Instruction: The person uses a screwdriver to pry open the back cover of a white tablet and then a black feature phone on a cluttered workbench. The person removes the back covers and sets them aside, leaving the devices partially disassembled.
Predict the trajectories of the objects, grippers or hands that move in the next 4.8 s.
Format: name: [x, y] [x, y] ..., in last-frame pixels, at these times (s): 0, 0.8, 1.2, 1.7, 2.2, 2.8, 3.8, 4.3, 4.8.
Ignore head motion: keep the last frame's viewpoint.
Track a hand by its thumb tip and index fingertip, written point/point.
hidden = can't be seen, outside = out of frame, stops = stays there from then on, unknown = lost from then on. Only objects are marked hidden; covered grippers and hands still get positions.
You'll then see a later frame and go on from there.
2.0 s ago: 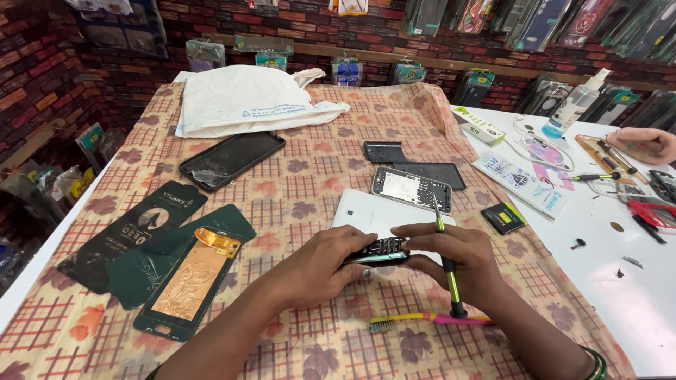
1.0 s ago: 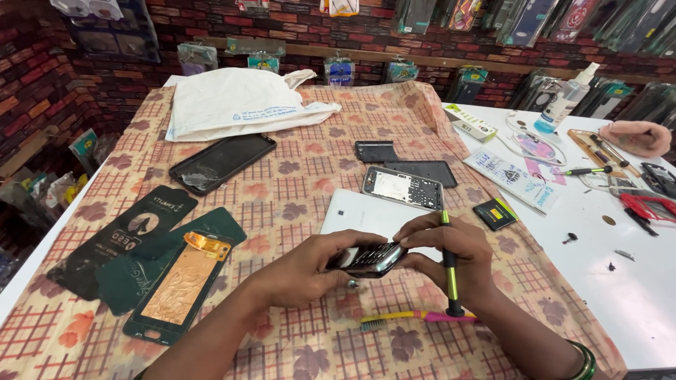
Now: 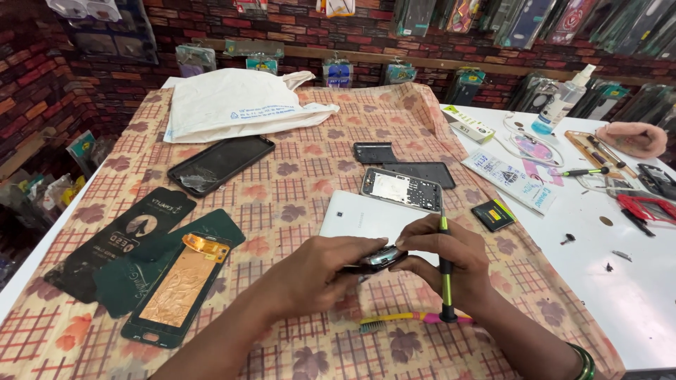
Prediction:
black feature phone: [370, 260] [376, 263] [377, 262] [372, 254] [356, 229] [381, 248] [398, 255] [395, 251] [392, 252]
black and green screwdriver: [446, 266] [445, 276] [443, 272] [401, 233] [381, 258] [398, 286] stops
left hand: [355, 283]/[385, 244] [377, 286]/[363, 267] [373, 283]/[364, 266] [364, 263]/[362, 243] [351, 237]/[343, 214] [365, 260]/[354, 248] [365, 280]/[370, 267] [372, 291]/[379, 238] [367, 288]/[379, 229]
right hand: [391, 268]/[402, 243] [390, 277]/[401, 254] [392, 279]/[400, 251] [406, 263]/[375, 229] [397, 275]/[360, 256] [400, 266]/[397, 238] [396, 276]/[383, 227] [398, 261]/[393, 217] [392, 284]/[380, 218]

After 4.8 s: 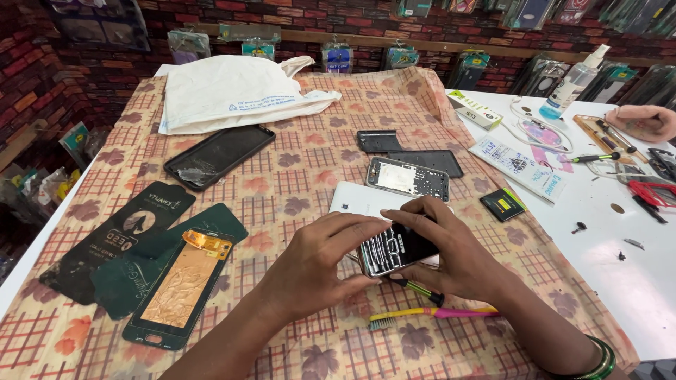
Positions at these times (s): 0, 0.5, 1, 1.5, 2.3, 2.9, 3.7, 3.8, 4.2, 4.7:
black feature phone: [399, 248] [380, 244] [381, 244] [381, 246] [382, 245] [388, 239] [395, 239] [393, 240] [392, 233] [389, 238]
left hand: [375, 286]/[387, 225] [381, 280]/[372, 239] [380, 283]/[371, 240] [383, 284]/[369, 243] [363, 271]/[356, 253] [373, 272]/[364, 255] [380, 264]/[386, 239] [379, 266]/[387, 238] [373, 276]/[391, 241] [370, 265]/[377, 232]
right hand: [399, 281]/[387, 213] [400, 272]/[390, 247] [399, 268]/[393, 255] [399, 262]/[395, 249] [394, 275]/[388, 254] [406, 250]/[396, 235] [412, 242]/[394, 228] [409, 247]/[393, 231] [401, 251]/[398, 235] [388, 266]/[386, 219]

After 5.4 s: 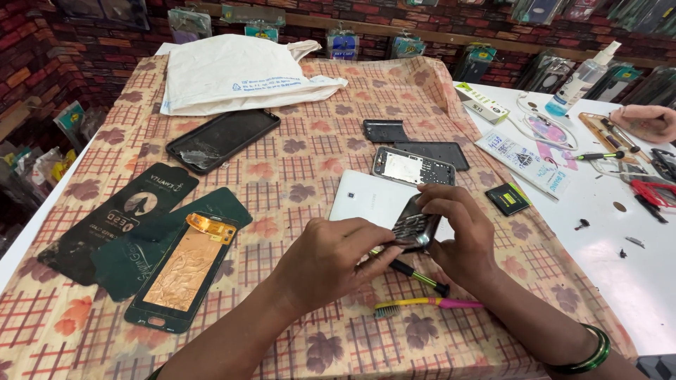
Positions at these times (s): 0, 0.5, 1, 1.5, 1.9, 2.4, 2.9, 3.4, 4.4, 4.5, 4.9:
black feature phone: [414, 225] [411, 227] [406, 229] [406, 229] [404, 227] [404, 227] [392, 237] [397, 229] [386, 233] [384, 233] [381, 221]
left hand: [394, 256]/[385, 241] [394, 264]/[394, 242] [390, 264]/[387, 249] [383, 252]/[379, 254] [386, 250]/[379, 246] [390, 253]/[373, 260] [364, 221]/[354, 213] [385, 249]/[372, 208] [384, 260]/[369, 220] [382, 258]/[367, 220] [380, 235]/[363, 200]
right hand: [412, 226]/[427, 207] [423, 231]/[421, 210] [417, 228]/[419, 212] [419, 229]/[421, 213] [419, 228]/[421, 212] [416, 232]/[422, 215] [405, 240]/[403, 217] [418, 211]/[398, 216] [409, 247]/[395, 213] [406, 253]/[391, 214] [411, 244]/[396, 208]

